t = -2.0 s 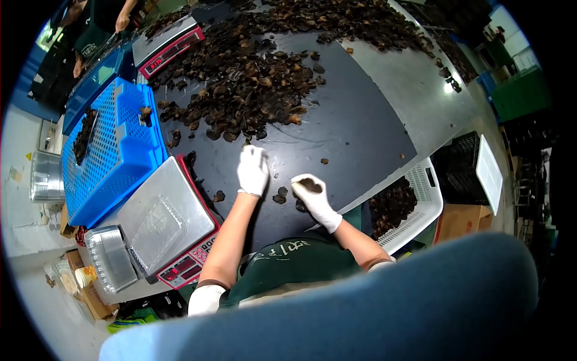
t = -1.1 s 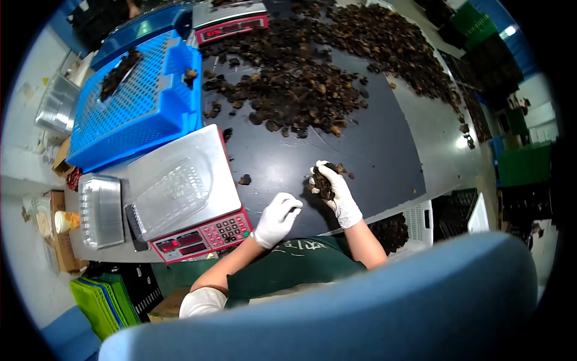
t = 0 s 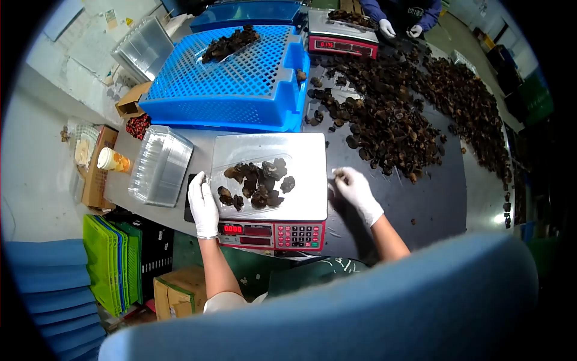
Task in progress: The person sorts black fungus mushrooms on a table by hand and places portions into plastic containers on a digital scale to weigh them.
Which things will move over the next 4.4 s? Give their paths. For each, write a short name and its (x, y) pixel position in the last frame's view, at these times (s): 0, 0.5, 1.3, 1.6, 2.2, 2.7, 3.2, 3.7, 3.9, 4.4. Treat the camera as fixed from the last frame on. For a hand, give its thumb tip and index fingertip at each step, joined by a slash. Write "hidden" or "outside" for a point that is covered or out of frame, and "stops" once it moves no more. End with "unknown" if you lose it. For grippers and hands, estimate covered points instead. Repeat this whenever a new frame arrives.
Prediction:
left hand: (203, 184)/(202, 173) (237, 177)/(233, 164) (233, 179)/(233, 167) (215, 182)/(214, 169) (375, 221)/(371, 196) (408, 250)/(416, 240) (432, 246)/(437, 235) (431, 256)/(435, 250) (373, 146)/(357, 130) (338, 90)/(328, 83)
right hand: (337, 180)/(335, 173) (337, 174)/(338, 164) (344, 163)/(338, 164) (431, 216)/(429, 212) (413, 223)/(415, 217) (438, 294)/(440, 292) (430, 302)/(432, 299) (443, 263)/(446, 259) (438, 226)/(446, 221) (447, 157)/(454, 155)

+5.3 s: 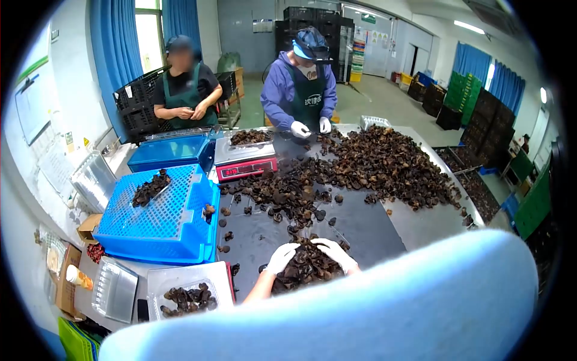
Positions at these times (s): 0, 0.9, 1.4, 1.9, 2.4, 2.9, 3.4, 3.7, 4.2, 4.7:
small handful of black fungus: hidden hidden (285, 329) (285, 329) (282, 331) (276, 328) (270, 334) (264, 339) (197, 301) (196, 304)
left hand: (295, 251)/(298, 245) (288, 326)/(288, 315) (280, 347)/(282, 342) (283, 344)/(283, 333) (286, 341)/(283, 330) (268, 327)/(269, 326) (269, 328)/(276, 328) (263, 330)/(272, 331) (193, 298)/(188, 286) (286, 353)/(279, 319)
right hand: (317, 247)/(312, 241) (319, 323)/(320, 318) (313, 346)/(310, 339) (302, 331)/(303, 322) (297, 333)/(298, 330) (304, 317)/(304, 317) (385, 336)/(391, 332) (344, 336)/(348, 330) (335, 335)/(339, 325) (310, 340)/(316, 318)

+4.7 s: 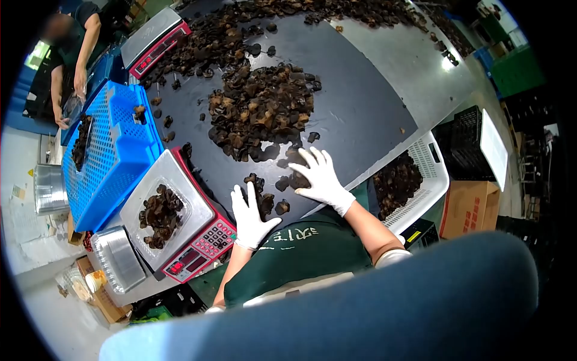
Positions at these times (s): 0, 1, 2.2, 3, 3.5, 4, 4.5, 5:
handful of black fungus: (261, 197) (264, 194) (212, 218) (153, 231) (151, 228) hidden hidden hidden
handful of black fungus: (297, 175) (301, 176) (260, 168) (166, 206) (156, 216) hidden hidden hidden
left hand: (278, 220)/(249, 183) (274, 207)/(260, 175) (197, 211)/(205, 205) (137, 230)/(130, 216) (131, 237)/(124, 226) (178, 230)/(148, 205) (134, 266)/(126, 261) (170, 244)/(161, 236)
right hand: (297, 193)/(292, 164) (295, 198)/(297, 163) (263, 145)/(248, 148) (166, 237)/(137, 227) (176, 214)/(155, 201) (212, 245)/(207, 244) (233, 267)/(224, 273) (234, 268)/(231, 268)

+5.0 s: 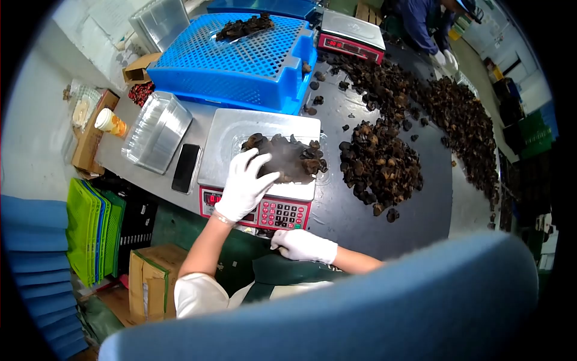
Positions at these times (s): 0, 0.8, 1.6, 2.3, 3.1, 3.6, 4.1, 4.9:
clear plastic container: (279, 158) (279, 158) (281, 158) (262, 72) (261, 45) stops
clear plastic container: (157, 132) (157, 132) (157, 132) (157, 132) (158, 132) (197, 105) (257, 151) (257, 151)
left hand: (269, 185)/(276, 173) (342, 246)/(350, 223) (234, 169)/(228, 156) (217, 84)/(215, 79) (151, 131)/(150, 133) (184, 127)/(182, 131) (247, 71)/(244, 60) (238, 48)/(243, 43)
right hand: (282, 250)/(277, 247) (355, 214)/(340, 213) (327, 176)/(330, 161) (306, 80)/(309, 74) (396, 186)/(391, 180) (402, 203)/(400, 195) (386, 207)/(385, 201) (366, 225)/(366, 221)

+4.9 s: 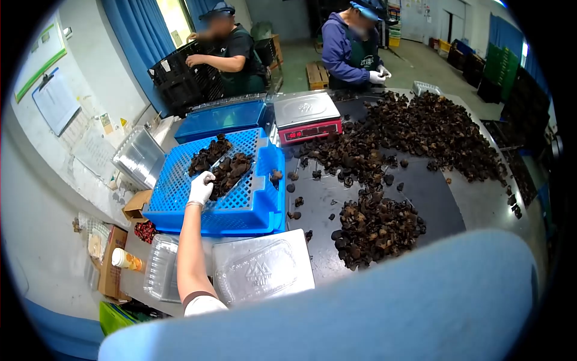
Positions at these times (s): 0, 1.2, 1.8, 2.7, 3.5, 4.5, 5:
clear plastic container: (230, 176) (250, 184) stops
handful of black fungus: hidden hidden hidden hidden (378, 280) (379, 286) (372, 291)
left hand: (209, 184)/(212, 177) (308, 188)/(307, 175) (431, 330)/(438, 323) (373, 268)/(369, 248) (366, 295)/(367, 281) (359, 298)/(361, 284) (361, 302)/(361, 296)
right hand: (378, 297)/(376, 295) (375, 299)/(375, 296) (383, 307)/(383, 305) (390, 258)/(398, 243) (389, 282)/(397, 265) (436, 282)/(431, 280) (374, 307)/(375, 300)

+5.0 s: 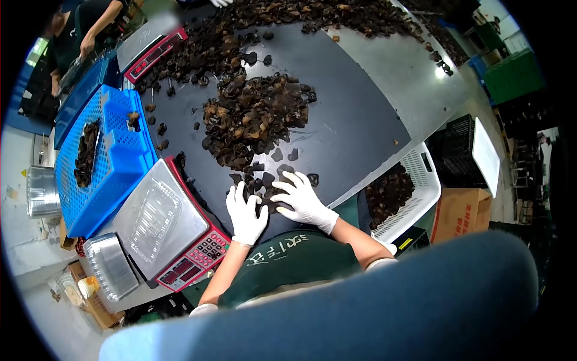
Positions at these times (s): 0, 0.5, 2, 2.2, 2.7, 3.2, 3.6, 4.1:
handful of black fungus: (270, 190) (276, 188) (259, 191) (264, 197) (271, 194) (257, 202) (144, 233) (134, 232)
left hand: (262, 207)/(258, 201) (244, 209)/(232, 195) (270, 213)/(246, 177) (264, 224)/(248, 198) (268, 206)/(230, 180) (262, 200)/(251, 190) (135, 227)/(133, 223) (124, 240)/(124, 234)
right hand: (280, 208)/(276, 199) (295, 153)/(293, 147) (268, 203)/(254, 179) (284, 202)/(278, 193) (292, 213)/(288, 170) (261, 207)/(250, 190) (154, 237)/(128, 229) (154, 202)/(147, 189)

